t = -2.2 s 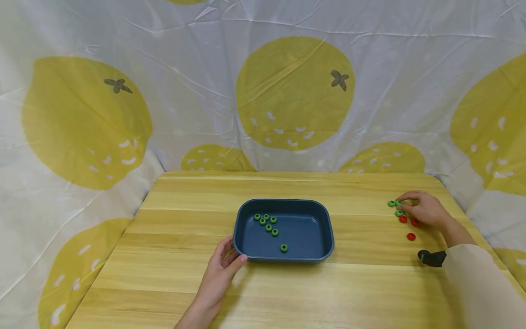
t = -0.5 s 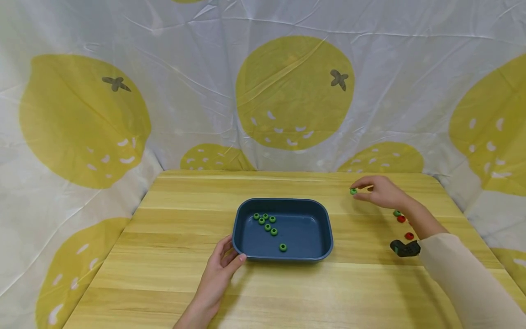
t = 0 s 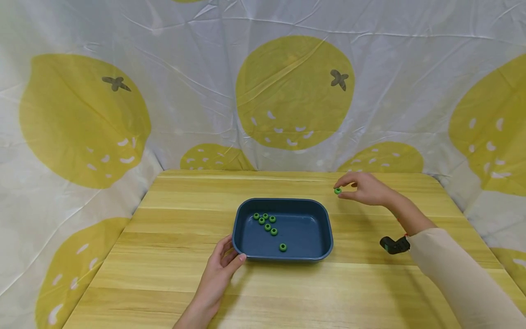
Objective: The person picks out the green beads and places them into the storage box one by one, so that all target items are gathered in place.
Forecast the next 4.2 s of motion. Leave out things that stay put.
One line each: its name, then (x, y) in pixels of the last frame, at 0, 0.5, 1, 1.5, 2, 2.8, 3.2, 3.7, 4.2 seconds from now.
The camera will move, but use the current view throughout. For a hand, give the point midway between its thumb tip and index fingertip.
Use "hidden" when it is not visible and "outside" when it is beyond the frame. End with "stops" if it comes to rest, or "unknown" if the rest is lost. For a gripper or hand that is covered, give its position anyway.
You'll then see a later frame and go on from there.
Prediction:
green bead: (338, 191) (318, 192) (293, 195) (274, 200) (271, 218) stops
right hand: (331, 194) (312, 195) (287, 198) (268, 202) (260, 205) (281, 203) (291, 200) (309, 197) (333, 191)

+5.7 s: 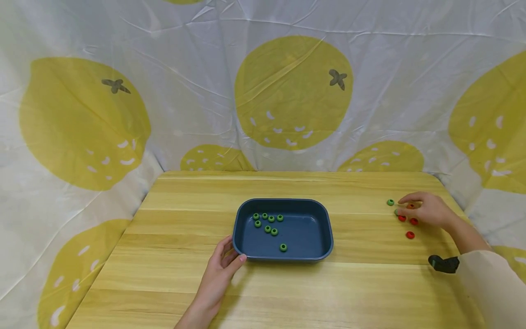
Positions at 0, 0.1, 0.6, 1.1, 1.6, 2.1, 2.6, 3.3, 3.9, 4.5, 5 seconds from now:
green bead: (397, 212) (397, 212) (398, 210) (396, 206) (384, 199) (367, 195) (347, 194) (323, 193) (297, 196) (272, 200) (261, 221)
right hand: (393, 208) (392, 210) (393, 212) (391, 209) (379, 201) (362, 198) (343, 197) (319, 198) (294, 199) (268, 204) (261, 206)

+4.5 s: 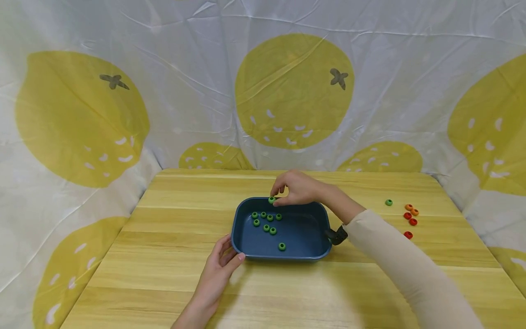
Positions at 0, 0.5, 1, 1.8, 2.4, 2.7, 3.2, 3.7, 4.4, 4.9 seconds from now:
green bead: (272, 199) (261, 219) stops
right hand: (268, 203) (261, 205) (272, 203) (301, 196) (326, 193) (337, 191) (360, 188) (381, 194) (383, 203) (382, 200)

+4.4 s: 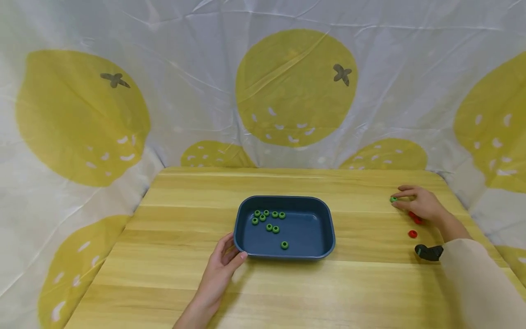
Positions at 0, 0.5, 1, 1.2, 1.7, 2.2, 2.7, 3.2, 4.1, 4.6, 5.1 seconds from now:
green bead: (393, 198) (392, 196) (380, 188) (371, 187) (353, 185) (331, 185) (312, 188) (295, 192) (260, 230) stops
right hand: (387, 201) (386, 198) (372, 189) (364, 189) (347, 188) (326, 189) (306, 192) (288, 195) (266, 202) (277, 200) (290, 198)

